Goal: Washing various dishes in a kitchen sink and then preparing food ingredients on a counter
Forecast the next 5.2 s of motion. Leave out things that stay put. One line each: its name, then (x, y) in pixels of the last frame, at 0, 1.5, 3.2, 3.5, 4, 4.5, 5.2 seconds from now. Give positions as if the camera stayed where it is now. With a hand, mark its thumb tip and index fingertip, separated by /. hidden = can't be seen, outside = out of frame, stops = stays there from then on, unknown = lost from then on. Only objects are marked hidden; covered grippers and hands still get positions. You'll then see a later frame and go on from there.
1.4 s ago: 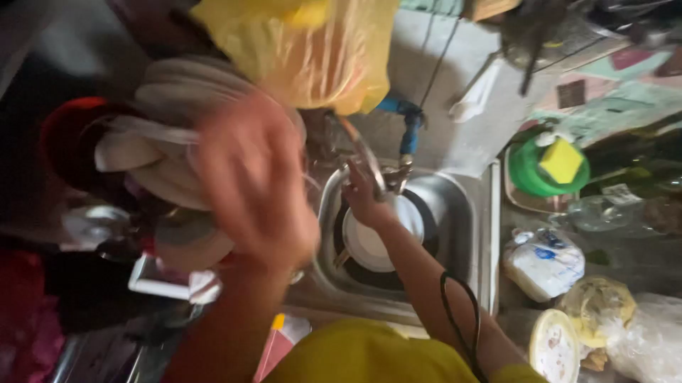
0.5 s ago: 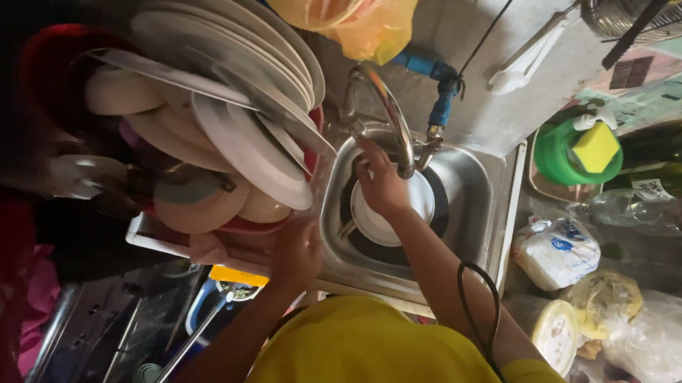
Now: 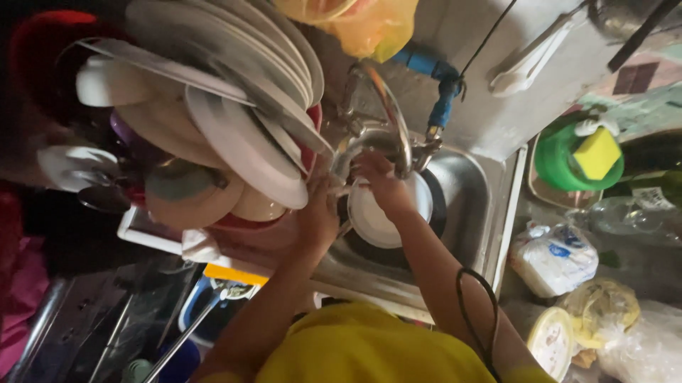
crumpled white rag: (329, 183) (283, 246) (276, 240) stops
left hand: (331, 193)/(330, 173) (289, 254)/(284, 233) (382, 212)/(393, 199) (386, 153)/(384, 154) (435, 230)/(432, 232) (371, 171)/(372, 166) (441, 179)/(435, 156)
right hand: (373, 160)/(364, 152) (373, 146)/(367, 155) (375, 139)/(367, 150) (386, 155)/(397, 144) (370, 152)/(374, 147) (405, 201)/(403, 190) (592, 166)/(608, 171)

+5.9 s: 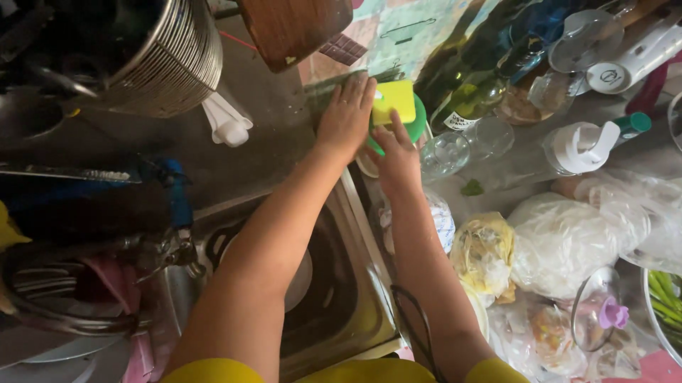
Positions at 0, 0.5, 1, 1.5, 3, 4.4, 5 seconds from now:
white round plate: (286, 271) (286, 271) (286, 271) (242, 299) (227, 265) (269, 257) (249, 300)
yellow sponge with green scouring side: (393, 102) (384, 135) (232, 269) (162, 271) (278, 283) hidden hidden
left hand: (366, 108)/(373, 78) (332, 168)/(335, 134) (245, 282)/(232, 273) (213, 308)/(207, 306) (174, 256)/(161, 253) (231, 267)/(228, 253) (215, 310)/(209, 280)
right hand: (372, 143)/(380, 127) (382, 151)/(396, 149) (225, 292)/(239, 255) (150, 285)/(146, 250) (268, 285)/(288, 253) (239, 329)/(220, 298) (260, 247)/(261, 218)

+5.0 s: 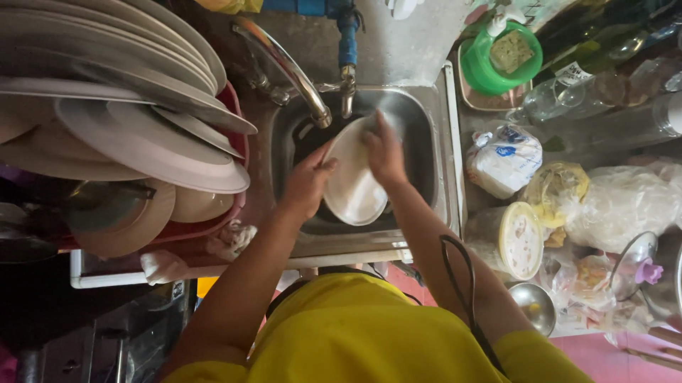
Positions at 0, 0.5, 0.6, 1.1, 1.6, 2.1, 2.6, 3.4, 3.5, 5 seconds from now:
white round plate: (357, 172) (362, 148) (350, 151) (371, 168) (398, 135) (400, 154) (426, 129) (444, 153) (437, 150) (534, 192)
yellow sponge with green scouring side: hidden hidden hidden hidden (373, 205) (428, 195) (435, 184) (426, 214) (422, 217) (400, 171)
black-handled scissors: hidden hidden hidden hidden hidden hidden (329, 172) (366, 124) (369, 124) (397, 131)
left hand: (336, 166)/(335, 141) (328, 153)/(324, 131) (322, 152)/(318, 136) (340, 174)/(325, 169) (359, 151)/(349, 137) (371, 165)/(358, 158) (334, 185)/(326, 179) (381, 146)/(375, 148) (383, 147)/(378, 148) (402, 147)/(400, 139)
right hand: (368, 136)/(376, 111) (345, 164)/(341, 139) (371, 155)/(369, 134) (394, 160)/(390, 139) (374, 180)/(368, 187) (471, 166)/(421, 160) (459, 151)/(440, 158) (431, 202)/(427, 189) (434, 209)/(415, 197) (389, 156)/(391, 156)

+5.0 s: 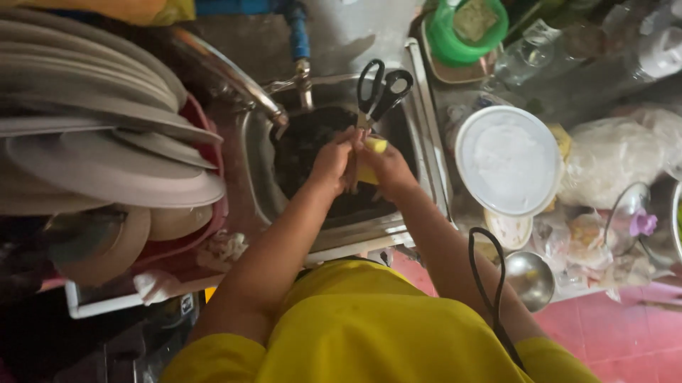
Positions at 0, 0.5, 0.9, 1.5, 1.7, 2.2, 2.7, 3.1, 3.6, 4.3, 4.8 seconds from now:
yellow sponge with green scouring side: (371, 160) (367, 168) (375, 171) (354, 141) (378, 144) (376, 170) (406, 142) (407, 154) (367, 158) (340, 103) (284, 153)
black-handled scissors: (364, 120) (354, 130) (359, 137) (342, 191) (309, 200) (280, 199) (282, 190) (280, 199) (284, 196) (282, 203) (283, 204)
round black pan: (334, 165) (334, 165) (334, 165) (334, 165) (334, 165) (330, 167) (350, 125) (341, 146) (335, 155) (334, 166) (338, 159)
left hand: (369, 136)/(367, 128) (366, 116)/(359, 112) (370, 141)/(365, 133) (353, 194)/(340, 188) (324, 211)/(310, 200) (299, 202)/(274, 201) (295, 173)/(284, 184) (300, 174)/(294, 173) (309, 181)/(302, 190) (307, 192)/(299, 195) (307, 182)/(300, 191)
right hand: (357, 147)/(361, 146) (348, 174)/(349, 163) (381, 152)/(371, 161) (337, 138)/(344, 151) (365, 130)/(378, 133) (365, 164)/(373, 161) (399, 134)/(401, 121) (400, 149)/(395, 129) (360, 156)/(367, 129) (325, 116)/(320, 105) (290, 171)/(280, 148)

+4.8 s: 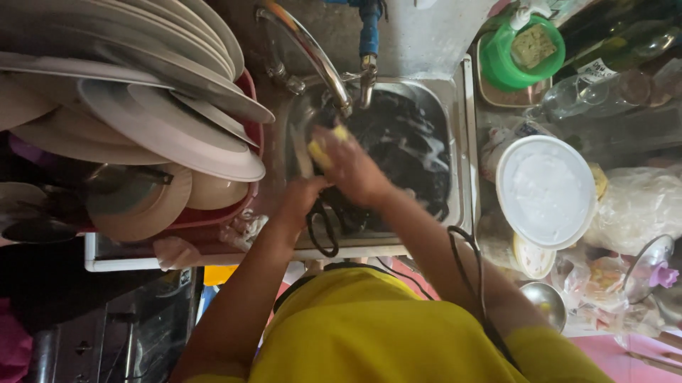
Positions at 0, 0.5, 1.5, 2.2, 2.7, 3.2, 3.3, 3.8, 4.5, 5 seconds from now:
yellow sponge with green scouring side: (325, 147) (415, 163) (326, 162) (364, 148) (393, 145) (529, 70) (543, 60) (542, 30) (537, 37) (537, 37)
round black pan: (382, 162) (372, 158) (379, 162) (380, 160) (377, 165) (377, 159) (375, 159) (374, 162) (361, 166) (361, 165)
left hand: (346, 180)/(333, 187) (328, 182)/(320, 185) (347, 177)/(338, 178) (338, 186)/(334, 187) (336, 186)/(332, 190) (332, 187)/(328, 193) (326, 185)/(328, 188) (339, 177)/(330, 184) (327, 179)/(320, 189) (322, 180)/(316, 183)
right hand: (328, 165)/(322, 141) (393, 168)/(412, 149) (323, 174)/(314, 151) (367, 152)/(381, 129) (384, 145)/(393, 128) (570, 59)/(539, 58) (575, 50)/(550, 51) (520, 46)/(506, 62) (314, 130)/(311, 115) (310, 136)/(296, 110)

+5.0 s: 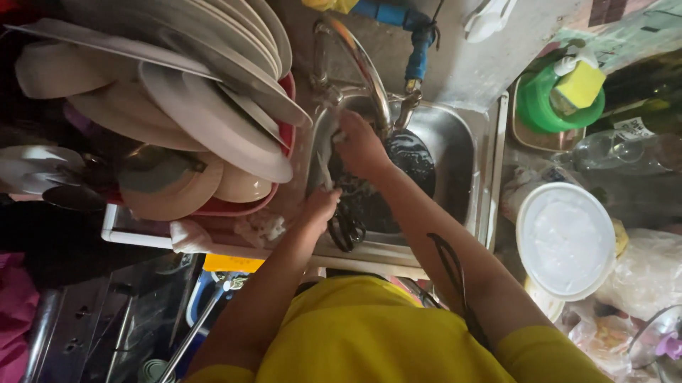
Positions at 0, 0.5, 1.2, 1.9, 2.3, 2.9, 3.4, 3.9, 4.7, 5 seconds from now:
black-handled scissors: (334, 198) (366, 170) (365, 179) (375, 173) (370, 163) (355, 156) (340, 156) (339, 122) (392, 183) (504, 216)
small metal faucet handle: (332, 99) (322, 109) (322, 109) (322, 109) (322, 109) (322, 109) (322, 109) hidden hidden hidden
left hand: (341, 186)/(334, 188) (367, 152)/(377, 160) (392, 135)/(385, 140) (389, 126)/(392, 139) (398, 134)/(385, 142) (360, 173)/(338, 162) (332, 168)/(332, 170) (357, 157)/(332, 131) (379, 176)/(370, 165) (450, 160)/(448, 162)
right hand: (339, 143)/(330, 115) (366, 143)/(362, 132) (366, 177)/(368, 169) (373, 191)/(373, 184) (362, 170)/(366, 171) (352, 158)/(353, 156) (365, 146)/(358, 143) (339, 143)/(345, 129) (384, 188)/(386, 180) (522, 226)/(525, 201)

